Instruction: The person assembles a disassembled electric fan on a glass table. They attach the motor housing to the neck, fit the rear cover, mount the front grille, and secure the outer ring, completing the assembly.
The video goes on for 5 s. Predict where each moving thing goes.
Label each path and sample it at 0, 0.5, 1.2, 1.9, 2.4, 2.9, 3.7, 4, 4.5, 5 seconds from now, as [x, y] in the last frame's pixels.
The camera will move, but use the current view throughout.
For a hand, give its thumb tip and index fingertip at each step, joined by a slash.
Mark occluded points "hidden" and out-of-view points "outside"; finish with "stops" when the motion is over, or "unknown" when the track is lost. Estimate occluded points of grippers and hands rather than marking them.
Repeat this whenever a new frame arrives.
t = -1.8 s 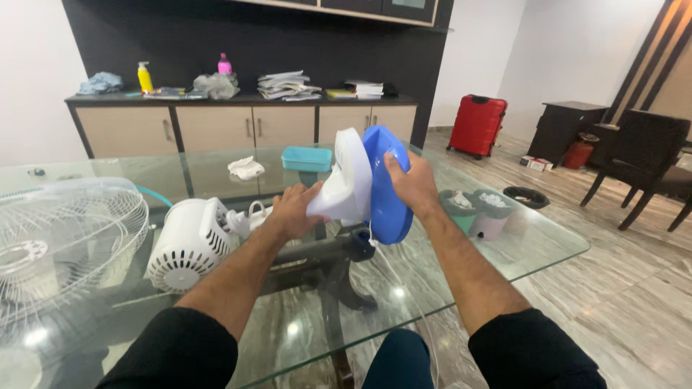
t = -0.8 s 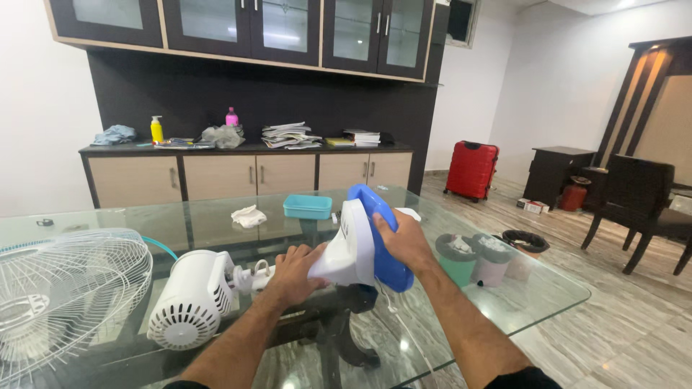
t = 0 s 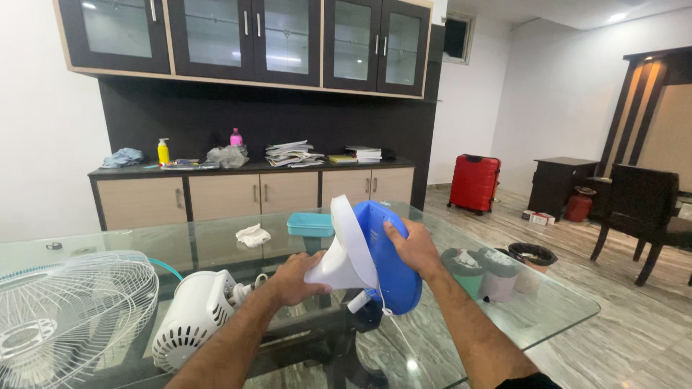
white fan body with motor housing: [276, 286] [273, 285] [274, 267] [277, 306] [276, 307] [276, 307] [267, 273] [274, 274] [277, 305] [266, 303]
blue fan base plate: [389, 257] [413, 238] [362, 267] [401, 251] [389, 258] [394, 206] [420, 247] [378, 263] [391, 257] [364, 259]
left hand: [327, 292]/[322, 250] [328, 286]/[319, 247] [325, 256]/[310, 215] [329, 316]/[328, 272] [330, 319]/[328, 275] [329, 318]/[328, 275] [317, 262]/[306, 223] [326, 264]/[313, 225] [332, 312]/[331, 273] [323, 309]/[317, 270]
right hand: [387, 224]/[385, 223] [412, 209]/[417, 208] [408, 226]/[398, 233] [415, 216]/[411, 220] [379, 235]/[384, 236] [393, 263]/[415, 227] [419, 278]/[418, 272] [386, 293]/[380, 288] [387, 308]/[392, 294] [370, 322]/[374, 282]

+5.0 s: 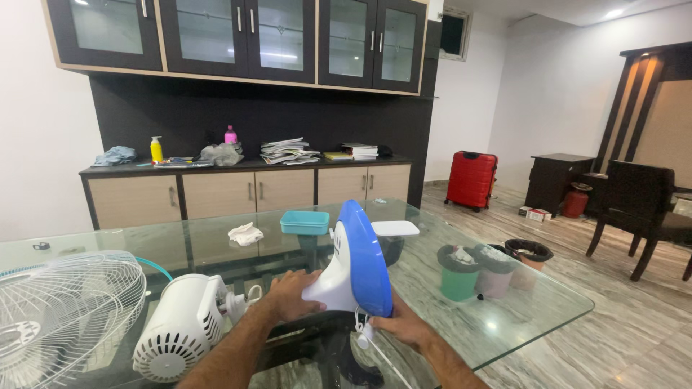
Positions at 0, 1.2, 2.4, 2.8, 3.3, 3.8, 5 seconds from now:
white fan body with motor housing: [267, 304] [277, 310] [288, 287] [287, 288] [286, 288] [283, 294] [283, 293]
left hand: [324, 310]/[318, 271] [227, 291]/[184, 299] [226, 288]/[177, 254] [230, 289]/[177, 255] [229, 288]/[194, 260] [223, 300]/[190, 270] [225, 306]/[171, 256]
right hand: [371, 323]/[375, 282] [286, 311]/[283, 268] [292, 307]/[288, 273] [292, 307]/[288, 272] [291, 308]/[288, 273] [291, 313]/[285, 279] [288, 312]/[281, 276]

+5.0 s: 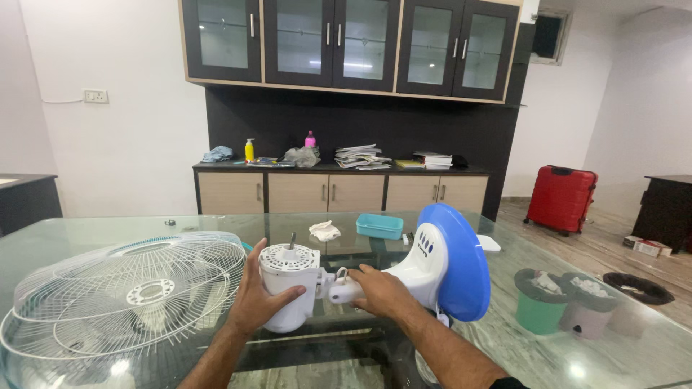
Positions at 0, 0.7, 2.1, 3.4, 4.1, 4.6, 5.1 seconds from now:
white wire grille with large centre ring: [138, 270] [138, 270] [138, 270] [150, 271] [157, 273] [167, 276] [163, 267]
white wire grille with perforated hub: [149, 292] [149, 292] [149, 292] [152, 291] [161, 292] [175, 290] [161, 283]
left hand: [302, 292]/[261, 242] [304, 304]/[250, 257] [148, 310]/[134, 265] [53, 289]/outside [74, 298]/[58, 333] [79, 287]/[64, 319] [74, 281]/[49, 309]
right hand: [354, 308]/[350, 272] [346, 313]/[350, 275] [352, 317]/[355, 291] [354, 314]/[357, 294] stops

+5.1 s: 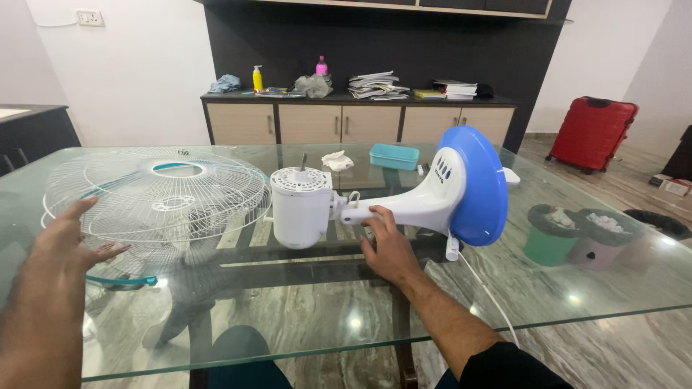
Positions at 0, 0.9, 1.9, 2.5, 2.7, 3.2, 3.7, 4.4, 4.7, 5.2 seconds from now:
white wire grille with large centre ring: [171, 187] [148, 196] [195, 192] [170, 212] [159, 204] [148, 178] [178, 74] outside [413, 26] [337, 121]
white wire grille with perforated hub: [173, 204] [126, 203] [170, 199] [145, 218] [142, 214] [132, 205] [129, 173] [297, 142] [304, 164] [306, 189]
left hand: [93, 200]/[76, 227] [78, 213]/[48, 229] [153, 218]/[149, 239] [105, 242]/[103, 259] [89, 240]/[90, 256] [36, 218]/[66, 228] [0, 208]/[82, 211] [194, 187]/[205, 191] [195, 217]/[209, 213] [219, 237]/[232, 244]
right hand: [363, 241]/[365, 226] [360, 241]/[362, 227] [265, 254]/[267, 244] [230, 239]/[231, 254] [215, 222]/[215, 235] [188, 185]/[195, 187] [245, 106]/[249, 105] [483, 43]/[490, 48] [471, 69]/[478, 76] [407, 164]/[402, 158]

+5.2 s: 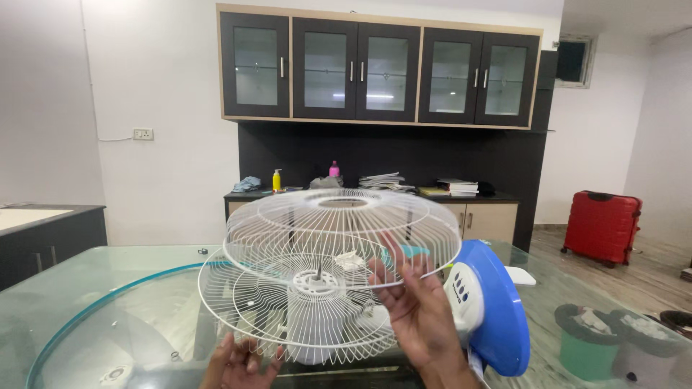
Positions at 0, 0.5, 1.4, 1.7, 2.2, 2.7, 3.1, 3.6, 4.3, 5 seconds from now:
white wire grille with large centre ring: [343, 227] [322, 270] [326, 265] [327, 264] [334, 257] [337, 257] [342, 257] [338, 258] [320, 263] [326, 254]
left hand: [227, 337]/[239, 344] [227, 331]/[243, 324] [236, 318]/[233, 322] [234, 318]/[225, 329] [253, 318]/[234, 316] [259, 320]/[242, 332] [266, 321]/[278, 314] [300, 321]/[292, 307] [302, 331]/[295, 309] [299, 326]/[292, 308]
right hand: [408, 267]/[403, 260] [394, 308]/[388, 323] [392, 312]/[398, 343] [388, 311]/[425, 315] [374, 312]/[418, 270] [363, 320]/[381, 266] [357, 333]/[361, 256] [347, 313]/[337, 261] [311, 345]/[302, 317] [315, 246]/[329, 244]

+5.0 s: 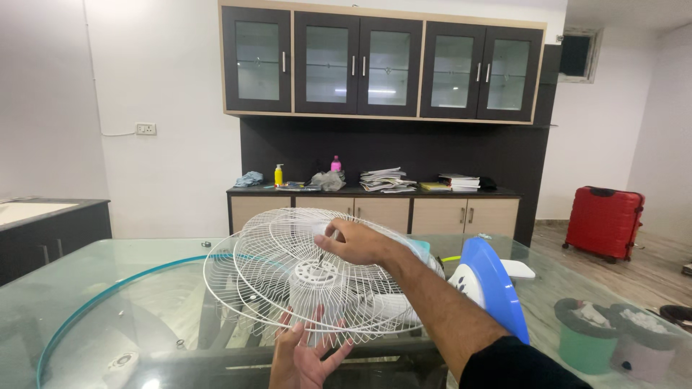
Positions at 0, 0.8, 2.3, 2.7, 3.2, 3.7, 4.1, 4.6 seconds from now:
white wire grille with large centre ring: [327, 249] [311, 255] [301, 256] stops
left hand: [300, 320]/[292, 303] [301, 314]/[299, 294] [302, 318]/[310, 297] [302, 313]/[313, 291] [301, 310]/[312, 292] [298, 310]/[308, 297] [300, 304]/[302, 296] [290, 302]/[294, 299]
right hand: [316, 240]/[330, 239] [296, 242]/[303, 237] [295, 255]/[302, 231] [293, 251]/[295, 231] [295, 254]/[303, 236] [293, 258]/[304, 241] [296, 249]/[305, 235] [294, 247]/[303, 234]

